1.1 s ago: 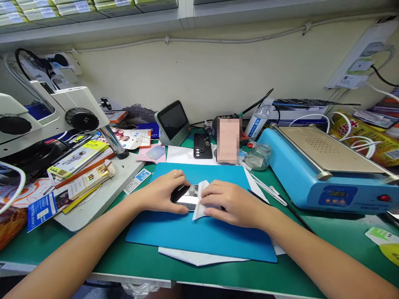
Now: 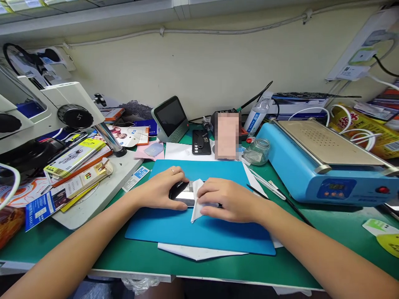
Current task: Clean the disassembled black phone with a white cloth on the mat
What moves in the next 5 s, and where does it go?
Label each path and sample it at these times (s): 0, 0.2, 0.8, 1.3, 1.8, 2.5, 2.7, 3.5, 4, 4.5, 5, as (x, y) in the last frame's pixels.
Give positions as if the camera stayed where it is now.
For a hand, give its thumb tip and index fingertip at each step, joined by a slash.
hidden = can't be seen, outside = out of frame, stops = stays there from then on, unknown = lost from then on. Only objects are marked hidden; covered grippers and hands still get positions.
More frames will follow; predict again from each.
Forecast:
white cleaning cloth: (198, 201) (210, 198) (204, 200) (209, 198) (206, 199) (211, 195) (211, 196) (202, 195) (196, 196) (192, 197) (204, 196)
right hand: (205, 210)/(204, 208) (206, 206)/(208, 207) (205, 201)/(203, 205) (209, 197)/(206, 202) (212, 206)/(209, 204) (216, 205)/(213, 201) (216, 208)/(212, 202) (203, 201)/(200, 199) (202, 210)/(196, 197) (200, 210)/(195, 199) (203, 202)/(200, 200)

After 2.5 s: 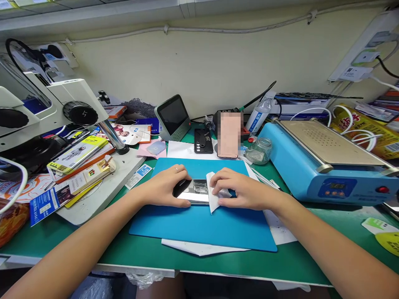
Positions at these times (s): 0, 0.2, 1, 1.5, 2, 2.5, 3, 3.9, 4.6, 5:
white cleaning cloth: (213, 193) (214, 194) (205, 193) (199, 194) (195, 195) (207, 194) (195, 191) (205, 193) (207, 193) (202, 212)
right hand: (219, 203)/(215, 199) (219, 206)/(215, 200) (206, 199)/(202, 197) (205, 208)/(198, 195) (203, 208)/(198, 197) (206, 200)/(203, 198) (204, 213)/(193, 191) (203, 205)/(203, 198) (204, 209)/(203, 198) (203, 222)/(205, 208)

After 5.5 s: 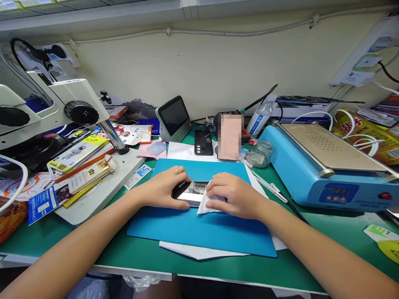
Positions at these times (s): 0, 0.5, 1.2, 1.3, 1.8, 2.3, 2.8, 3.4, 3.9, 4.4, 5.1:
white cleaning cloth: (206, 202) (196, 202) (196, 196) (202, 197) (190, 197) (187, 200) (195, 198) (181, 194) (194, 205) (200, 201) (209, 202)
left hand: (188, 207)/(190, 187) (189, 207)/(190, 186) (188, 206)/(190, 185) (189, 207)/(191, 185) (190, 210)/(186, 188) (184, 191)/(191, 181) (177, 208)/(182, 184) stops
right hand: (202, 206)/(205, 202) (202, 212)/(200, 204) (199, 216)/(194, 199) (200, 216)/(196, 200) (196, 233)/(182, 196) (198, 233)/(183, 199) (200, 237)/(187, 192) (183, 238)/(176, 190) (194, 227)/(186, 194) (197, 201)/(204, 202) (206, 188)/(218, 198)

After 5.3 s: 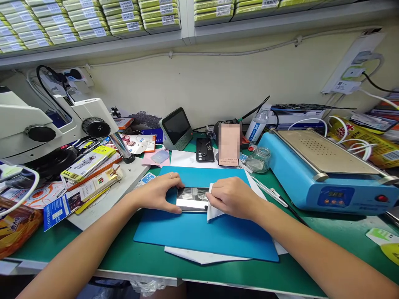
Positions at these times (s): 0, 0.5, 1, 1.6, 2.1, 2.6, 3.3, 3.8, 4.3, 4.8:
white cleaning cloth: (213, 207) (215, 208) (208, 204) (205, 202) (207, 204) (194, 202) (194, 199) (202, 201) (206, 210) (213, 205)
right hand: (208, 192)/(219, 201) (209, 191)/(221, 202) (206, 195)/(218, 203) (205, 198)/(214, 203) (204, 198)/(215, 204) (198, 225)/(188, 202) (198, 235)/(186, 200) (200, 227)/(191, 199) (200, 227)/(193, 199) (200, 221)/(197, 197)

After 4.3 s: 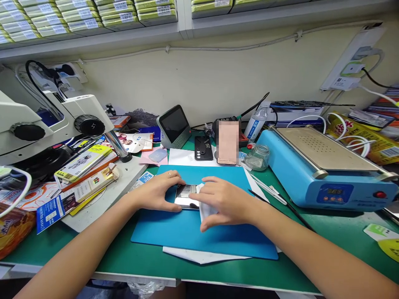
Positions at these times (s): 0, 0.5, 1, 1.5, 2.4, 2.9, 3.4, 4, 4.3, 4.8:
white cleaning cloth: (206, 208) (212, 203) (208, 201) (204, 209) (199, 205) (209, 204) (195, 204) (203, 203) (204, 203) (198, 204)
right hand: (199, 226)/(192, 198) (199, 220)/(196, 196) (198, 217)/(200, 194) (197, 217)/(200, 195) (197, 218)/(196, 196) (197, 200)/(198, 190) (194, 211)/(194, 200) (198, 201)/(199, 196) (198, 201)/(200, 196) (197, 205)/(198, 200)

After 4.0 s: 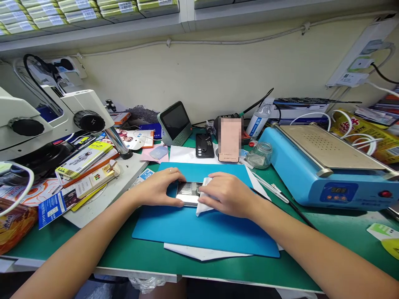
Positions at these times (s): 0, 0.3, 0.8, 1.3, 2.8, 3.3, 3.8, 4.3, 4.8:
white cleaning cloth: (204, 200) (205, 200) (199, 201) (208, 202) (207, 199) (210, 206) (209, 196) (206, 201) (212, 196)
right hand: (199, 198)/(200, 193) (200, 198)/(201, 194) (198, 202)/(199, 197) (200, 195)/(200, 194) (203, 199)/(197, 187) (201, 205)/(196, 192) (199, 204)/(198, 190) (199, 210)/(197, 194) (200, 201)/(200, 190)

